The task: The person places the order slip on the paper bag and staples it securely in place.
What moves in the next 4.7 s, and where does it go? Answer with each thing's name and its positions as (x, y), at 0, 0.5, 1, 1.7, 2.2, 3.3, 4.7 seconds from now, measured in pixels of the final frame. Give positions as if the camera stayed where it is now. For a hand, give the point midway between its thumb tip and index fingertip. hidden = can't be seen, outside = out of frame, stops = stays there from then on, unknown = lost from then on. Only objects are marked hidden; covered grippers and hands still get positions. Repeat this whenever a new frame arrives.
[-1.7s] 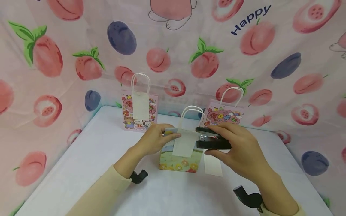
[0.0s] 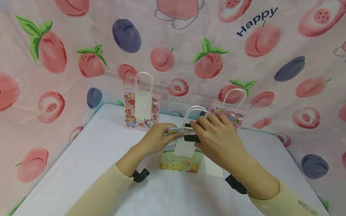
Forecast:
black stapler: (194, 135) (191, 136) (189, 138) (188, 139) (188, 139) (184, 137) (186, 136)
left hand: (182, 138) (182, 137) (182, 137) (188, 138) (190, 138) (186, 136) (187, 136)

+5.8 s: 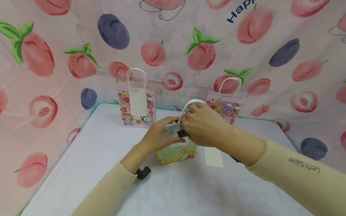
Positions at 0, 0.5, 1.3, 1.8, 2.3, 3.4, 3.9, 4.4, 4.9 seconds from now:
green landscape paper bag: (176, 145) (179, 143) (179, 140) (181, 140) (181, 139) (179, 138) (177, 132) stops
white order slip: (179, 139) (181, 137) (181, 132) (182, 133) (182, 133) (181, 131) (179, 125) stops
black stapler: (183, 132) (185, 133) (217, 118) (241, 122) (251, 126) (251, 148) (252, 152) stops
left hand: (184, 130) (181, 125) (180, 123) (178, 122) (177, 129) (170, 132) (167, 122) (159, 131) (160, 142)
right hand: (189, 128) (193, 126) (213, 120) (236, 118) (250, 118) (252, 140) (254, 144) (245, 131) (202, 140)

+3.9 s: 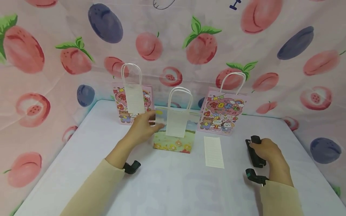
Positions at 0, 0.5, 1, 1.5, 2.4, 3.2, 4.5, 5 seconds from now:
green landscape paper bag: (175, 131) (175, 131) (175, 132) (176, 132) (178, 118) (176, 113) stops
white order slip: (177, 124) (177, 123) (177, 123) (177, 124) (180, 109) (177, 107) (179, 105) (179, 105)
left hand: (164, 120) (156, 129) (157, 141) (158, 140) (165, 124) (165, 123) (171, 130) (188, 128)
right hand: (258, 144) (248, 130) (201, 139) (192, 142) (195, 124) (192, 121) (203, 125) (218, 118)

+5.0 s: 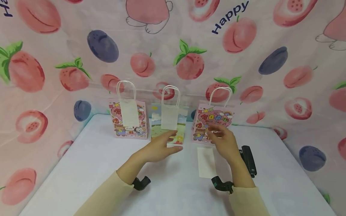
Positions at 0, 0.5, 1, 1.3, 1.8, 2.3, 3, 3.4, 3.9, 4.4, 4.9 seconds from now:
pink cartoon paper bag: (213, 123) (213, 123) (213, 123) (214, 123) (214, 124) (214, 122) (217, 122) (215, 124) (207, 127) (195, 132) (187, 136)
left hand: (180, 138) (193, 129) (199, 125) (201, 124) (202, 124) (202, 122) (203, 123) (199, 123) (187, 120) (177, 123) (171, 129)
right hand: (209, 128) (223, 124) (235, 122) (233, 125) (228, 127) (229, 125) (233, 122) (233, 122) (224, 124) (213, 129) (204, 135)

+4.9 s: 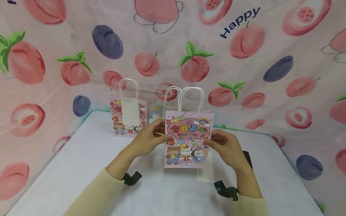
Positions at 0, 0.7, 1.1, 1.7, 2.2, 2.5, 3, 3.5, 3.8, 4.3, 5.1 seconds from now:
pink cartoon paper bag: (188, 139) (182, 141) (179, 144) (176, 146) (175, 149) (175, 152) (174, 151) (169, 149) stops
left hand: (173, 131) (167, 130) (163, 132) (167, 131) (169, 133) (170, 133) (169, 135) (165, 133) (164, 130) stops
right hand: (206, 139) (201, 133) (197, 137) (193, 140) (194, 134) (196, 133) (194, 133) (196, 133) (201, 135) (204, 150) (205, 156)

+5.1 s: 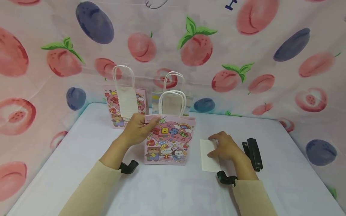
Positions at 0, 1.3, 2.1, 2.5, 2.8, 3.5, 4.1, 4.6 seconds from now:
pink cartoon paper bag: (169, 140) (168, 140) (168, 141) (170, 141) (171, 142) (171, 146) (175, 152) (176, 151)
white order slip: (210, 155) (209, 157) (208, 160) (205, 160) (198, 155) (180, 150) (178, 149) (179, 147)
left hand: (163, 121) (163, 121) (164, 123) (165, 122) (166, 120) (171, 124) (180, 134) (180, 134)
right hand: (209, 147) (211, 143) (210, 143) (208, 145) (204, 142) (190, 138) (187, 134) (192, 130)

